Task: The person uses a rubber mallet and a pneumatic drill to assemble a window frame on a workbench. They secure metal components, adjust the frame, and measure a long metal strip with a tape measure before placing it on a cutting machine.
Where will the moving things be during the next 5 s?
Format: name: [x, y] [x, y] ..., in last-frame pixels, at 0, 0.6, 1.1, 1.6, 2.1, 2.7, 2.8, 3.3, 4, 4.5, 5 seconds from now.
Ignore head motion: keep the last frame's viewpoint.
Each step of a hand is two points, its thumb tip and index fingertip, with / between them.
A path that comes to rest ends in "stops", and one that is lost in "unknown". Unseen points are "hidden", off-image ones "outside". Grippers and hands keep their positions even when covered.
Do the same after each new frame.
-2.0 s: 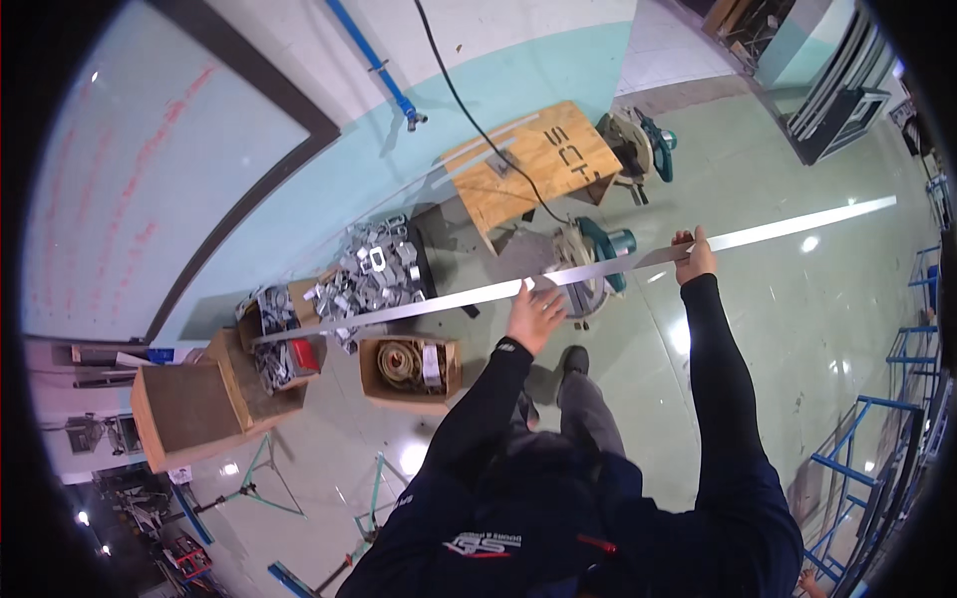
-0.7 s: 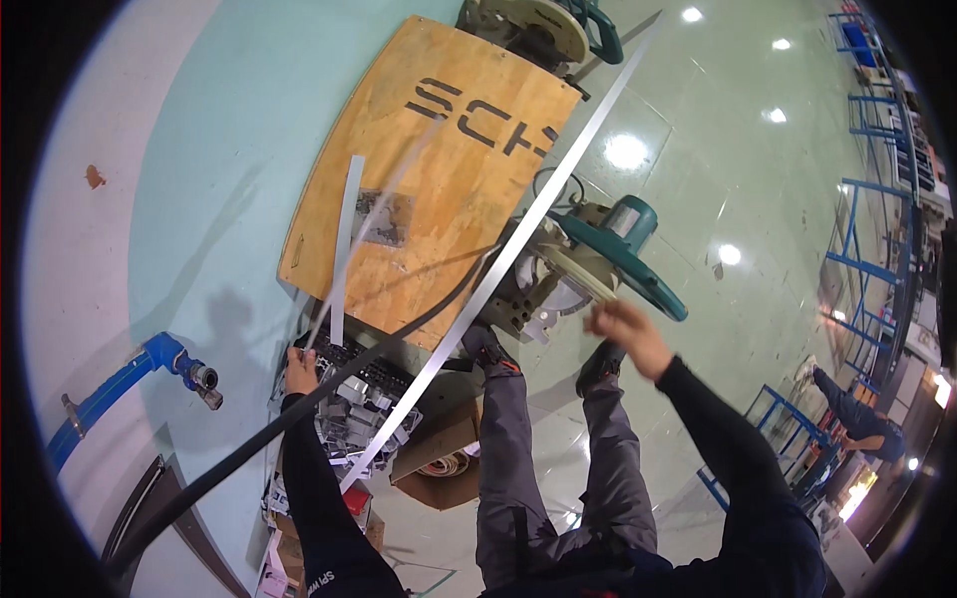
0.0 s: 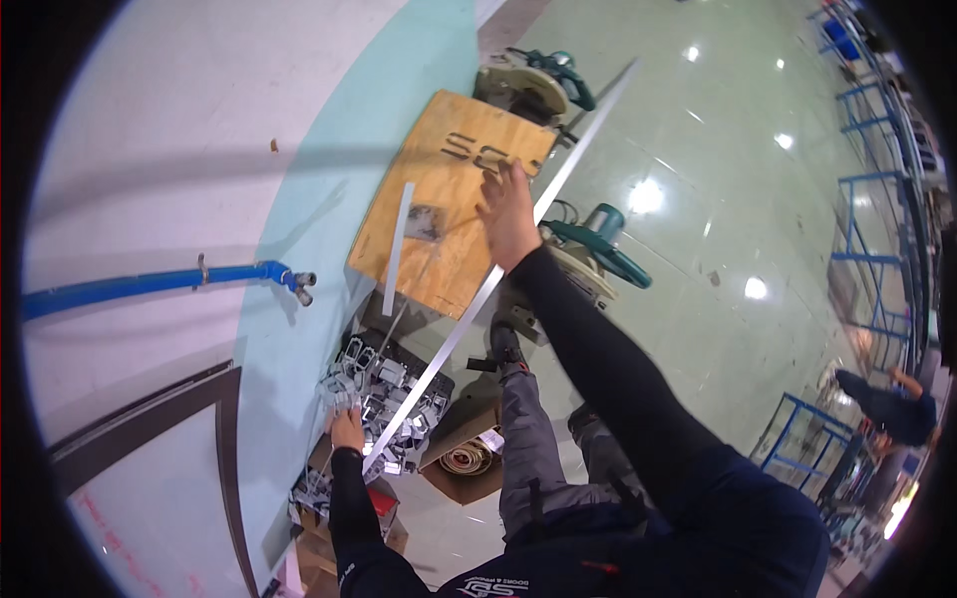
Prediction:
thin flexible metal strip: [371, 366] [827, 401] hidden hidden [888, 519] [870, 491] [869, 492] [857, 495] [832, 490] [820, 496] [834, 506]
left hand: [357, 407]/[352, 416] [788, 443]/[764, 461] unknown
right hand: [513, 173]/[483, 173] [746, 456]/[711, 432] [847, 506]/[837, 499] [858, 508]/[859, 507] [822, 515]/[816, 519] [834, 490]/[833, 492] [836, 489]/[835, 490] [841, 482]/[830, 492] [795, 461]/[792, 458] [778, 468]/[779, 466] [799, 488]/[795, 486]

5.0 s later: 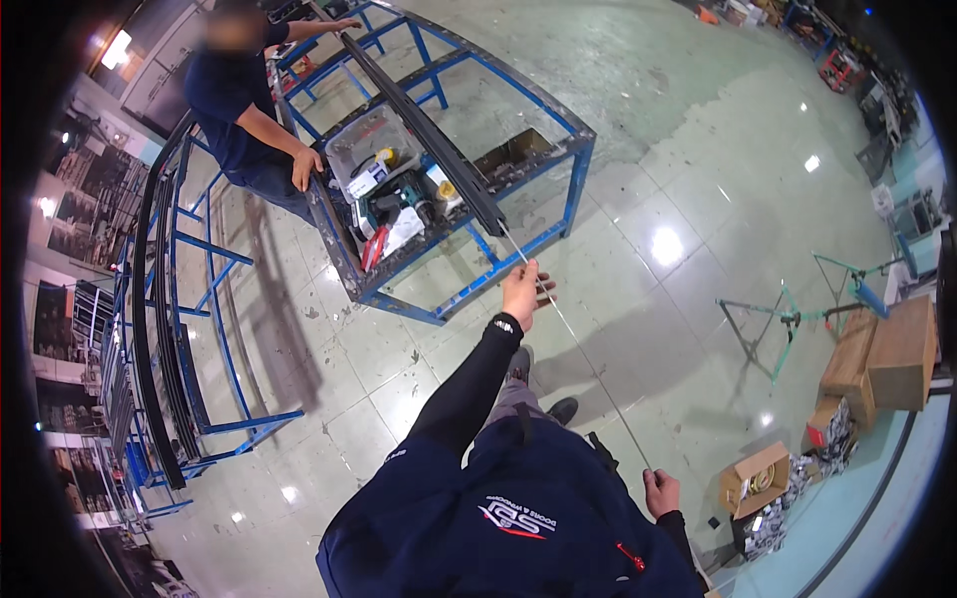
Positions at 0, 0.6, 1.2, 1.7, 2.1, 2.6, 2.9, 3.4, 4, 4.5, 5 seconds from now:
thin flexible metal strip: [556, 309] [539, 280] [556, 301] [547, 296] [547, 299] [552, 300] [547, 302] [543, 302] [535, 295] [540, 300] [541, 309]
long black frame profile: [426, 132] [426, 132] [426, 132] [426, 132] [426, 132] [408, 112] [409, 110] [406, 109] [429, 114] [403, 108] [407, 105]
left hand: [533, 261]/[539, 271] [556, 289]/[560, 300] [529, 257]/[536, 268] [536, 272]/[540, 280] [500, 163]/[485, 155] [514, 168]/[494, 187] [516, 168]/[496, 188] [515, 171]/[496, 189] [493, 158]/[476, 142] [447, 157]/[429, 171] [446, 154]/[432, 169]
right hand: [647, 473]/[654, 487] [592, 380]/[599, 374] [609, 395]/[611, 394] [581, 361]/[585, 367] [587, 356]/[589, 366] [584, 352]/[589, 366] [577, 352]/[583, 368] [572, 350]/[575, 367] [578, 355]/[574, 376] [581, 351]/[590, 387] [575, 356]/[582, 391]

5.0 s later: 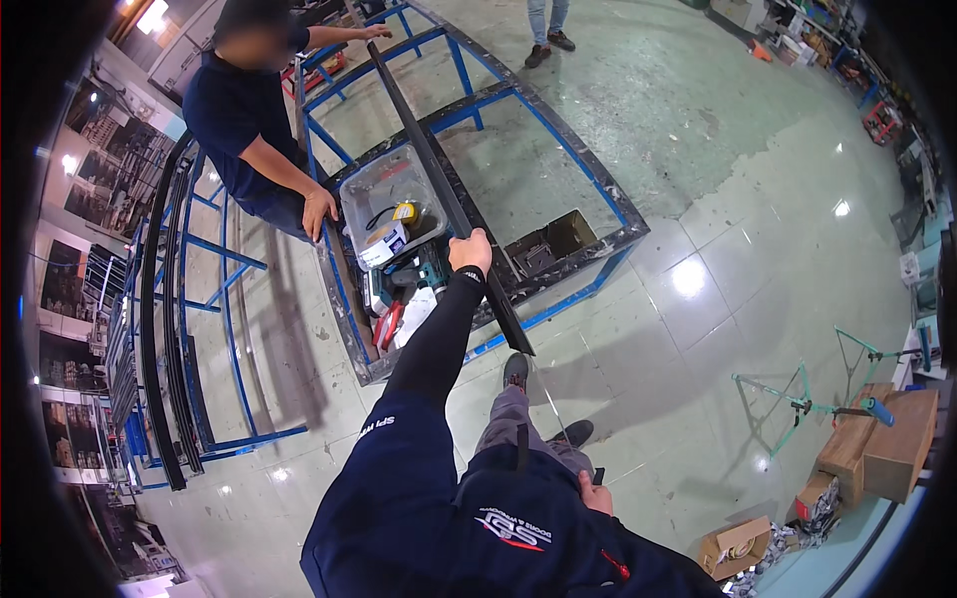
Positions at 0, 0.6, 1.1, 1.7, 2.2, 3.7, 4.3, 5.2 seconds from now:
thin flexible metal strip: [556, 416] [552, 414] [543, 411] [545, 420] [547, 407] [552, 410] [569, 432] [585, 487]
long black frame profile: [434, 167] [436, 166] [438, 173] [438, 171] [433, 162] [439, 168] [443, 187] [443, 187]
left hand: [475, 231]/[458, 242] [476, 229]/[464, 241] [472, 225]/[458, 236] [472, 224]/[457, 235] [473, 225]/[457, 236] [476, 224]/[465, 235] [561, 397]/[566, 401] [572, 559]/[571, 536]
right hand: [581, 472]/[582, 500] [577, 465]/[576, 493] [570, 478]/[571, 500] [579, 495]/[577, 517] [586, 488]/[587, 510] [589, 488]/[589, 510] outside [588, 535]/[604, 543]

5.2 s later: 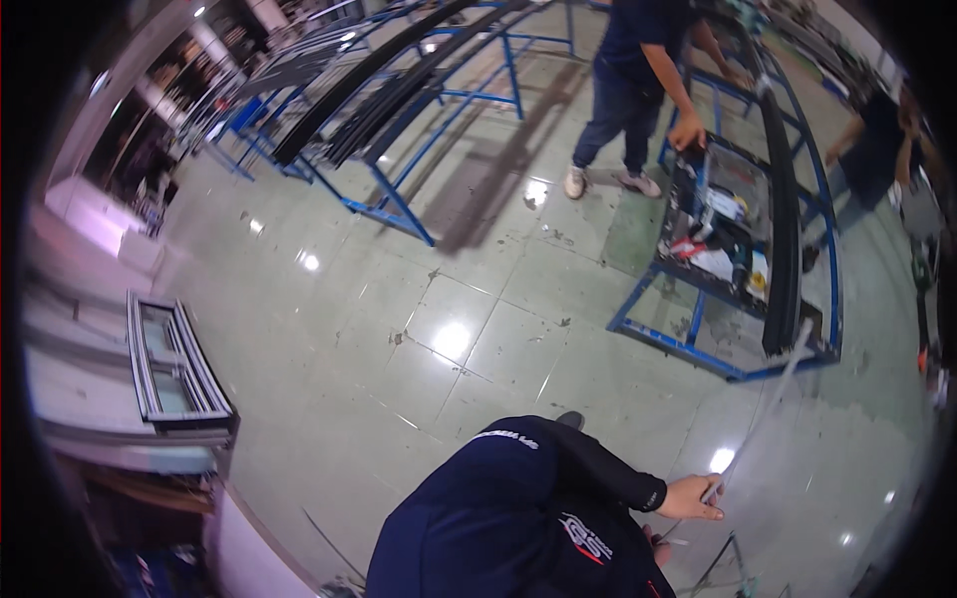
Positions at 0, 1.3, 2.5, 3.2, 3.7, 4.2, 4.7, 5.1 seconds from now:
thin flexible metal strip: [728, 471] [238, 239] [151, 178] [165, 162] [192, 168] [198, 178] [195, 169] [194, 154]
left hand: [719, 511]/[719, 494] [206, 238]/[214, 238] [145, 176]/[149, 178] [164, 160]/[166, 162] [191, 166]/[193, 168] [198, 177]/[199, 178] [195, 168]/[197, 169] [196, 151]/[196, 153]
right hand: [646, 528]/[644, 545] [343, 218]/[346, 219] [239, 162]/[240, 164] [218, 152]/[220, 152] [211, 132]/[213, 132] [214, 141]/[214, 135] [211, 140]/[212, 139] [201, 128]/[202, 130]

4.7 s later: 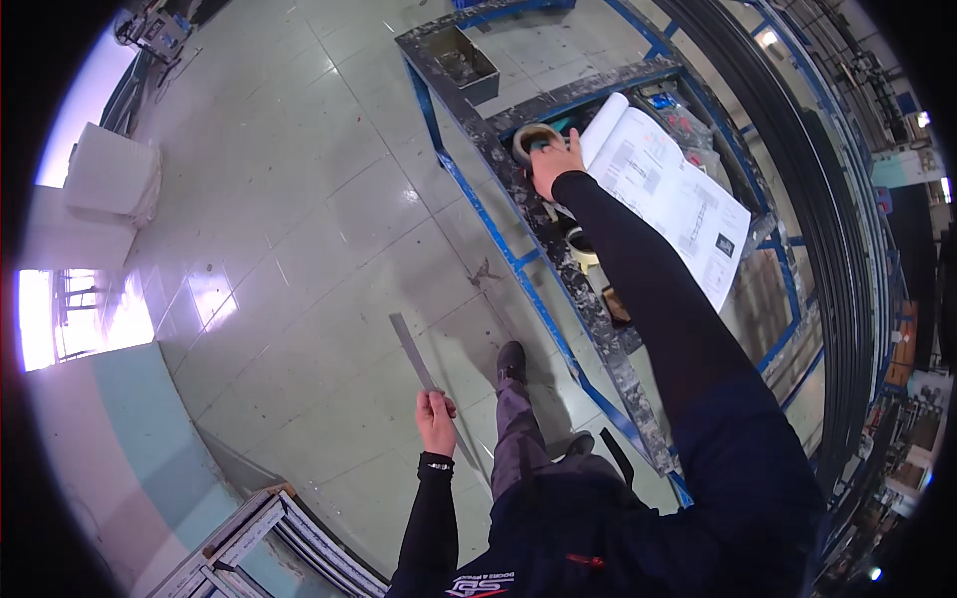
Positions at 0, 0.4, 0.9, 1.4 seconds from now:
thin flexible metal strip: [440, 411] [476, 369] [646, 540] outside
roll of white printed tape: [537, 145] [706, 330] outside outside
left hand: [433, 392]/[444, 401] [491, 336]/[488, 355] [686, 531]/[670, 528] outside
right hand: [538, 168]/[542, 155] [721, 349]/[698, 335] outside/[669, 597] outside

